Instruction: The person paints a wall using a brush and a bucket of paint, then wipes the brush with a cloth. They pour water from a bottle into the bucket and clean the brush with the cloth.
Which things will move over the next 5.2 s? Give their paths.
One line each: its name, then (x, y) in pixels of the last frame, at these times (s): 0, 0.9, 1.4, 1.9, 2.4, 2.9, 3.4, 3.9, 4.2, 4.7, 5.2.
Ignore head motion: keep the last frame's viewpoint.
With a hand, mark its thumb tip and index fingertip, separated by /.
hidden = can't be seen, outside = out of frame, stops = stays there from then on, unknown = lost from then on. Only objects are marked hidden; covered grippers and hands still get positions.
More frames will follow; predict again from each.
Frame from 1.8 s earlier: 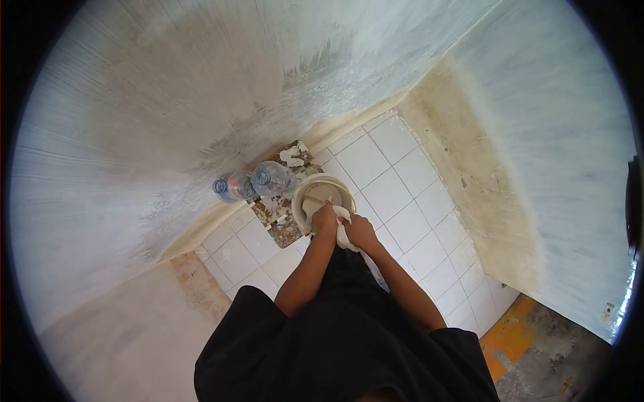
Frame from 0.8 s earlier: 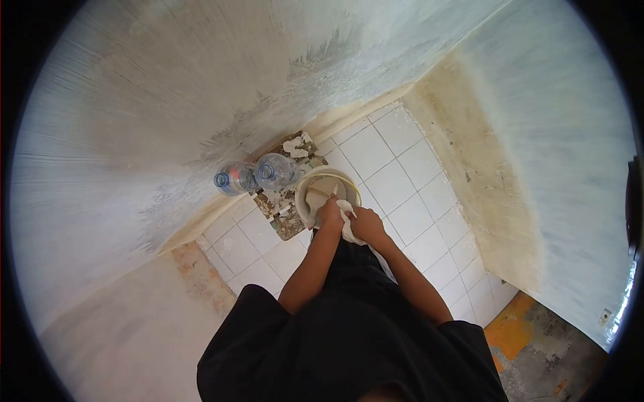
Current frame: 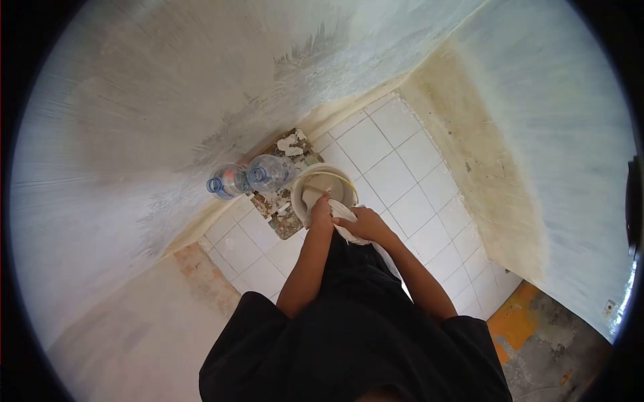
plastic bag of white paste: (344, 216) (343, 220) (342, 221) (344, 225) (346, 227) (339, 227) (338, 226) (335, 228) stops
right hand: (337, 221)/(348, 218) (348, 222)/(351, 219) (348, 225)/(351, 224) (346, 230)/(352, 227) (345, 231)/(351, 227) (343, 221)/(347, 224) (341, 220)/(350, 225) (340, 223)/(343, 224) (339, 224)/(342, 225) (338, 226)/(342, 227) (336, 229)/(341, 229)

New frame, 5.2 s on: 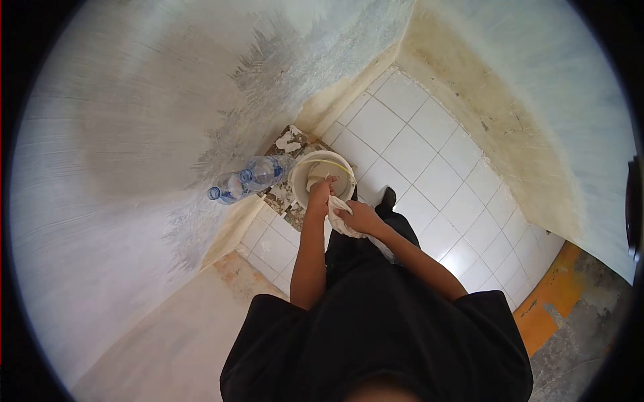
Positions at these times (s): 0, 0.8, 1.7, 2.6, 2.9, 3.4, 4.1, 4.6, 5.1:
plastic bag of white paste: (338, 216) (338, 212) (339, 213) (338, 212) (338, 213) (334, 214) (318, 214) (319, 213) (327, 213)
left hand: (330, 176)/(337, 178) (332, 173)/(340, 176) (335, 175)/(344, 178) (333, 175)/(344, 177) (333, 174)/(342, 177) (329, 175)/(339, 181) (317, 174)/(326, 180) stops
right hand: (335, 211)/(344, 211) (339, 208)/(341, 205) (339, 208)/(342, 206) (338, 207)/(343, 208) (338, 208)/(341, 206) (336, 211)/(336, 209) (317, 210)/(322, 210) (319, 211)/(323, 209) (329, 212)/(328, 204)

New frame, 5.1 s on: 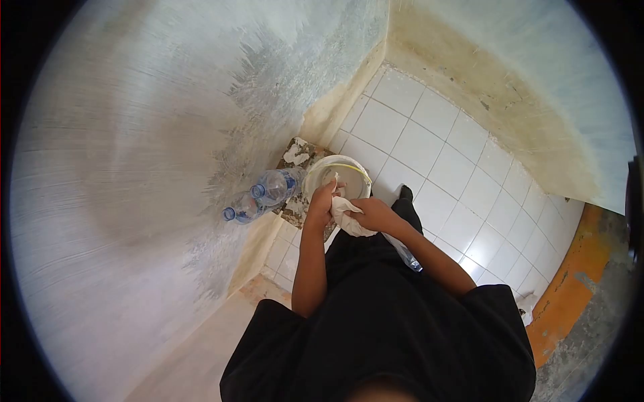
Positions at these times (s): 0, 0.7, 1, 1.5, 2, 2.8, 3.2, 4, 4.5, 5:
plastic bag of white paste: (346, 216) (348, 216) (349, 216) (349, 217) (349, 219) (351, 222) (356, 220) (374, 213) (383, 211) (381, 209)
left hand: (333, 179)/(344, 185) (334, 180)/(345, 186) (336, 181)/(346, 187) (336, 182)/(347, 187) (335, 184)/(345, 189) (337, 186)/(342, 189) (338, 184)/(341, 186) (336, 178)/(347, 178) stops
right hand: (348, 215)/(345, 207) (349, 214)/(349, 208) (350, 214)/(352, 208) (350, 216)/(352, 208) (349, 217)/(349, 210) (346, 217)/(344, 210) (351, 215)/(352, 208) (366, 208)/(371, 205) stops

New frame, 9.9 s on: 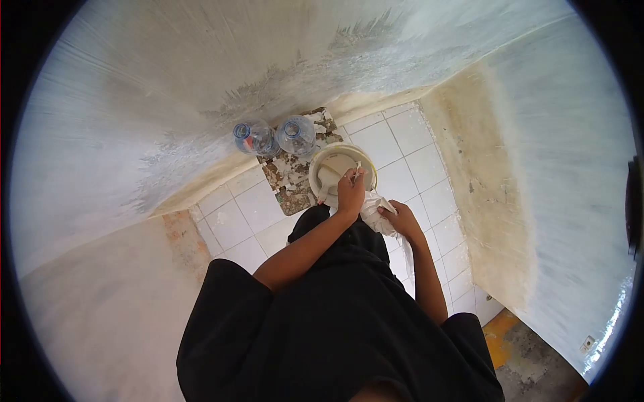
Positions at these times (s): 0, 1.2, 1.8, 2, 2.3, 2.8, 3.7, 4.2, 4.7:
plastic bag of white paste: (376, 214) (371, 221) (362, 226) (351, 231) (317, 230) (290, 198) (285, 185) (291, 184) (292, 184)
left hand: (362, 170)/(366, 175) (364, 182)/(365, 184) (360, 218)/(363, 216) (343, 228)/(348, 228) (307, 223)/(312, 224) (277, 173)/(281, 171) (281, 183)/(282, 176) (296, 203)/(295, 190) (276, 155)/(252, 138)
right hand: (380, 210)/(383, 211) (374, 225)/(372, 220) (358, 235)/(356, 232) (348, 239)/(344, 235) (316, 235)/(313, 229) (289, 215)/(300, 194) (287, 191)/(287, 177) (314, 218)/(311, 211) (347, 216)/(346, 211)

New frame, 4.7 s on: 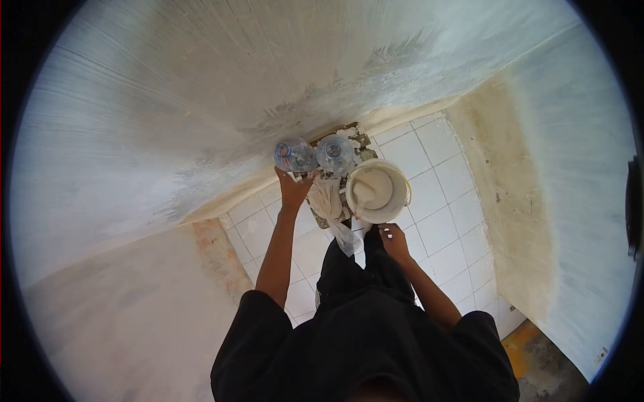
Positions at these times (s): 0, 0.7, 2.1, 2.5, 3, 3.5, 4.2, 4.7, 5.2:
Aqua water bottle with blue label: (295, 157) (283, 162) (354, 238) stops
left hand: (314, 171)/(290, 155) (302, 167)/(285, 154) (351, 258)/(339, 219) (349, 260)/(339, 222) stops
right hand: (382, 231)/(381, 226) (382, 234)/(382, 231) (415, 204)/(410, 201) stops

